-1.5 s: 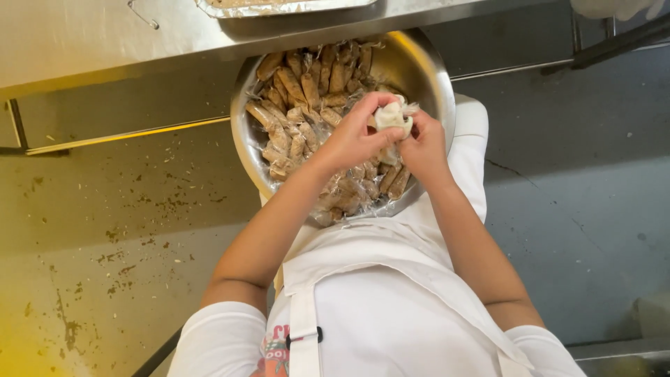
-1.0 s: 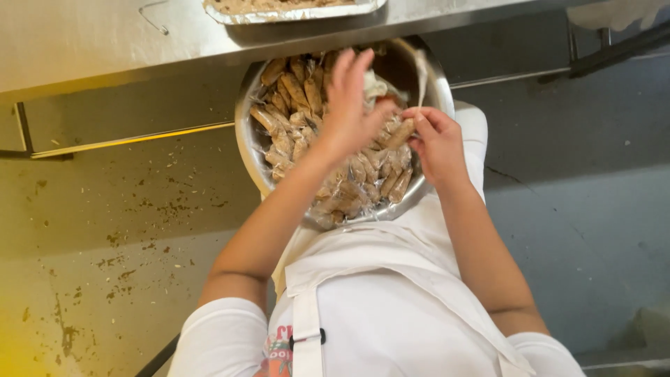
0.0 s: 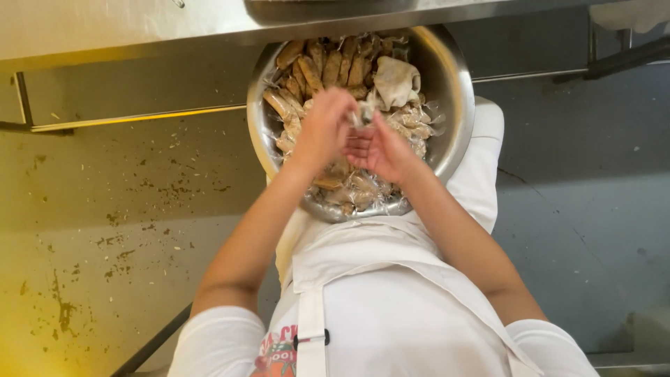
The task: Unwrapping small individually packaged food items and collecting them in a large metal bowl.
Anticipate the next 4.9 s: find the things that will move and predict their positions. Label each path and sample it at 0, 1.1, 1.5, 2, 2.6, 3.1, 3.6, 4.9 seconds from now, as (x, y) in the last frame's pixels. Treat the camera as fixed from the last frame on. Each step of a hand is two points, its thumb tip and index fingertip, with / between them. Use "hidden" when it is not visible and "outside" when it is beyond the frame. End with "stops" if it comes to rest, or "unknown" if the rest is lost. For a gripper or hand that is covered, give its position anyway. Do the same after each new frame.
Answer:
bent metal wire pricker: (179, 3) (179, 3) (179, 3) (179, 3) (179, 3) (204, 34) hidden outside
plastic-wrapped sausage: (361, 117) (360, 186) (372, 169) (350, 149) (342, 156) (354, 129) (360, 131) (394, 158)
left hand: (352, 120)/(359, 118) (349, 119)/(357, 135) (334, 131)/(338, 105) (334, 120)/(348, 140) (288, 84)/(298, 87) (203, 42)/(207, 34) (262, 51)/(273, 33) (397, 148)/(401, 145)
right hand: (371, 114)/(347, 134) (365, 162)/(360, 172) (368, 151)/(361, 161) (358, 156)/(352, 163) (338, 150)/(333, 149) (374, 111)/(373, 111) (376, 121)/(373, 120) (401, 147)/(396, 140)

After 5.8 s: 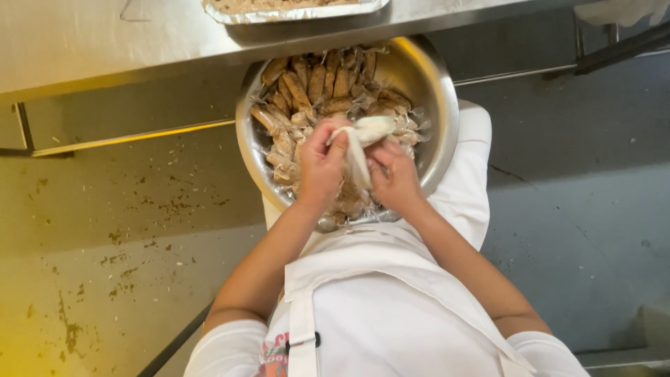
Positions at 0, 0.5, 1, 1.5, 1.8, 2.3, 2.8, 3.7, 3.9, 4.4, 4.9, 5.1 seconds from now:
white cloth rag: (361, 139) (311, 142) (311, 142) (311, 142) (311, 142) (311, 142) (311, 142) (311, 142) (311, 142) (311, 142) (333, 170) (308, 175)
plastic-wrapped sausage: hidden hidden (346, 131) (339, 184) (350, 172) (382, 133) (347, 146) (347, 177) (344, 178) (362, 179) (362, 177) (336, 185)
left hand: (349, 134)/(353, 132) (260, 72)/(252, 44) (328, 110)/(333, 99) (296, 100)/(308, 111) (320, 145)/(327, 129) (321, 91)/(318, 101) (311, 138)/(306, 115) (337, 173)/(337, 173) (339, 173)/(339, 165) (357, 154)/(358, 150) (353, 165)/(350, 157) (321, 166)/(322, 162)
right hand: (366, 157)/(360, 159) (354, 63)/(360, 57) (344, 96)/(338, 101) (339, 159)/(328, 167) (338, 153)/(339, 164) (383, 136)/(376, 147) (343, 144)/(347, 147) (344, 166)/(341, 160) (344, 168)/(345, 157) (359, 162)/(352, 161) (358, 163)/(356, 167) (334, 185)/(334, 192)

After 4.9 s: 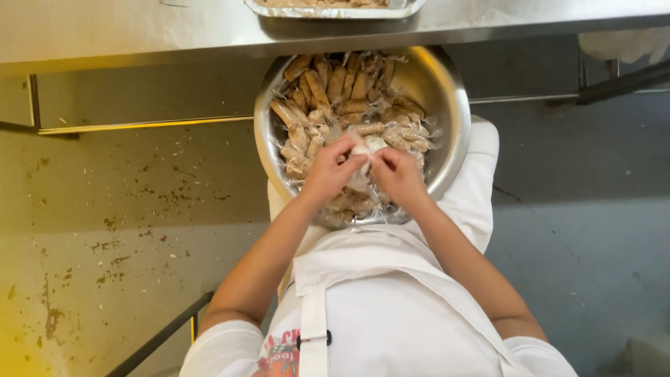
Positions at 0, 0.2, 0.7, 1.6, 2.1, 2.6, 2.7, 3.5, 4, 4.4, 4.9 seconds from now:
white cloth rag: (359, 150) (338, 149) (307, 157) stops
plastic-wrapped sausage: (373, 173) (348, 177) hidden hidden hidden hidden hidden hidden hidden hidden hidden
plastic-wrapped sausage: hidden hidden hidden (347, 173) (352, 164) (340, 149) (349, 146) (361, 133) (364, 144) (356, 157) (363, 161)
left hand: (366, 159)/(363, 152) (336, 156)/(337, 153) (296, 120)/(289, 87) (317, 91)/(328, 99) (318, 120)/(332, 119) (321, 103)/(319, 115) (255, 54)/(247, 48) (346, 122)/(349, 122) outside (363, 131)/(363, 125) (358, 144)/(360, 137)
right hand: (370, 159)/(368, 163) (346, 176)/(345, 184) (340, 114)/(313, 107) (349, 145)/(343, 157) (347, 151)/(342, 163) (342, 147)/(335, 157) (348, 148)/(342, 161) (372, 119)/(366, 118) (379, 118)/(368, 126) (357, 133)/(360, 135) (359, 156)/(359, 148)

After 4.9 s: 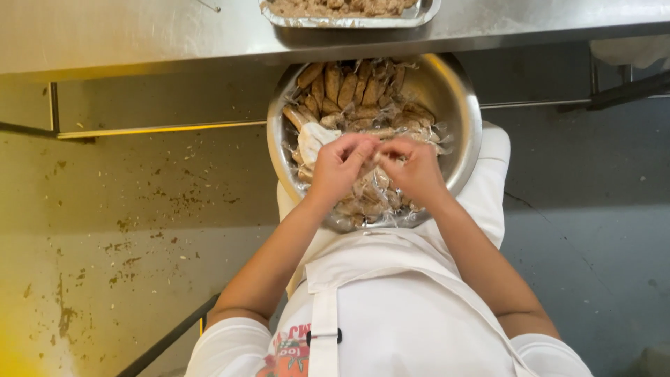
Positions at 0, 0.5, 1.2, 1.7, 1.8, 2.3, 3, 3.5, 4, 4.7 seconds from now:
white cloth rag: (315, 140) (315, 140) (315, 140) (337, 158) (349, 170) (327, 142) (347, 129) (338, 170) (362, 160) (362, 160)
plastic-wrapped sausage: (377, 162) (373, 177) (378, 187) (368, 180) (367, 180) (386, 176) hidden hidden hidden hidden
plastic-wrapped sausage: hidden hidden hidden hidden hidden hidden hidden hidden (425, 149) (399, 185)
left hand: (373, 145)/(375, 139) (368, 170)/(368, 167) (367, 168)/(370, 166) (332, 158)/(332, 141) (353, 161)/(352, 150) (308, 132)/(304, 120) (367, 170)/(371, 146) (309, 186)/(322, 171) (404, 167)/(412, 166) (350, 110)/(363, 105)
right hand: (373, 158)/(373, 149) (376, 165)/(376, 152) (377, 167)/(369, 162) (361, 165)/(357, 168) (359, 166)/(357, 170) (385, 154)/(378, 155) (381, 154)/(381, 148) (359, 155)/(362, 139) (431, 163)/(432, 135) (394, 169)/(388, 176)

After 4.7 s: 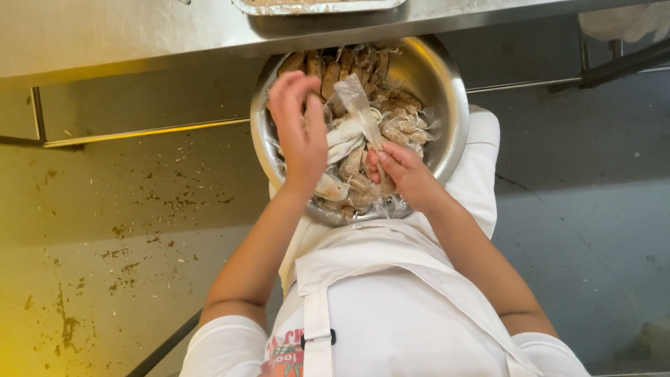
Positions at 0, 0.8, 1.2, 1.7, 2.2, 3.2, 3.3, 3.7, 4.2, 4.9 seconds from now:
white cloth rag: (343, 141) (343, 141) (343, 141) (343, 141) (343, 141) (366, 155) (361, 152) (346, 138) (327, 138) (327, 138)
plastic-wrapped sausage: (383, 173) (468, 131) (373, 161) (369, 142) (367, 163) (387, 152) (378, 149) (392, 130) hidden hidden
left hand: (326, 98)/(340, 92) (317, 7)/(318, 15) (376, 137)/(380, 128) (363, 135)/(363, 120) (360, 151)/(360, 145) (379, 144)/(376, 129) (368, 123)/(369, 125) (356, 126)/(352, 104) unknown
right hand: (378, 157)/(372, 165) (469, 131)/(455, 142) (374, 128)/(373, 132) (367, 137)/(366, 130) (366, 147)/(366, 136) (382, 137)/(378, 141) (374, 137)/(370, 141) (389, 120)/(380, 117) (379, 165)/(370, 169) (362, 155)/(355, 162)

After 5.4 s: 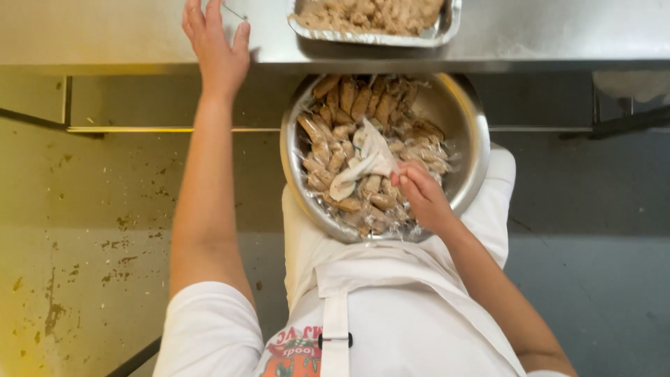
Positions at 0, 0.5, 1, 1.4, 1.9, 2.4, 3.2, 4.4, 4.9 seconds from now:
white cloth rag: (364, 159) (364, 159) (364, 159) (364, 159) (364, 159) (364, 159) (364, 159) (376, 142) (372, 137)
bent metal wire pricker: (233, 12) (265, 59) hidden hidden hidden hidden hidden hidden hidden
plastic-wrapped sausage: (400, 180) (387, 148) (386, 152) (409, 161) (394, 136) (397, 171) (390, 195) (407, 146) hidden
left hand: (247, 28)/(232, 5) (257, 64)/(262, 60) (373, 116)/(389, 112) (239, 9)/outside (394, 147)/(400, 164) (396, 163)/(395, 150) (388, 187)/(390, 183) (376, 130)/(367, 118) (376, 108)/(379, 99)
right hand: (401, 176)/(394, 187) (406, 138)/(401, 133) (402, 130)/(398, 127) (417, 138)/(409, 145) (412, 134)/(407, 134) (397, 164)/(397, 158) (393, 188)/(392, 183) (402, 138)/(393, 142) (393, 177)/(396, 177)

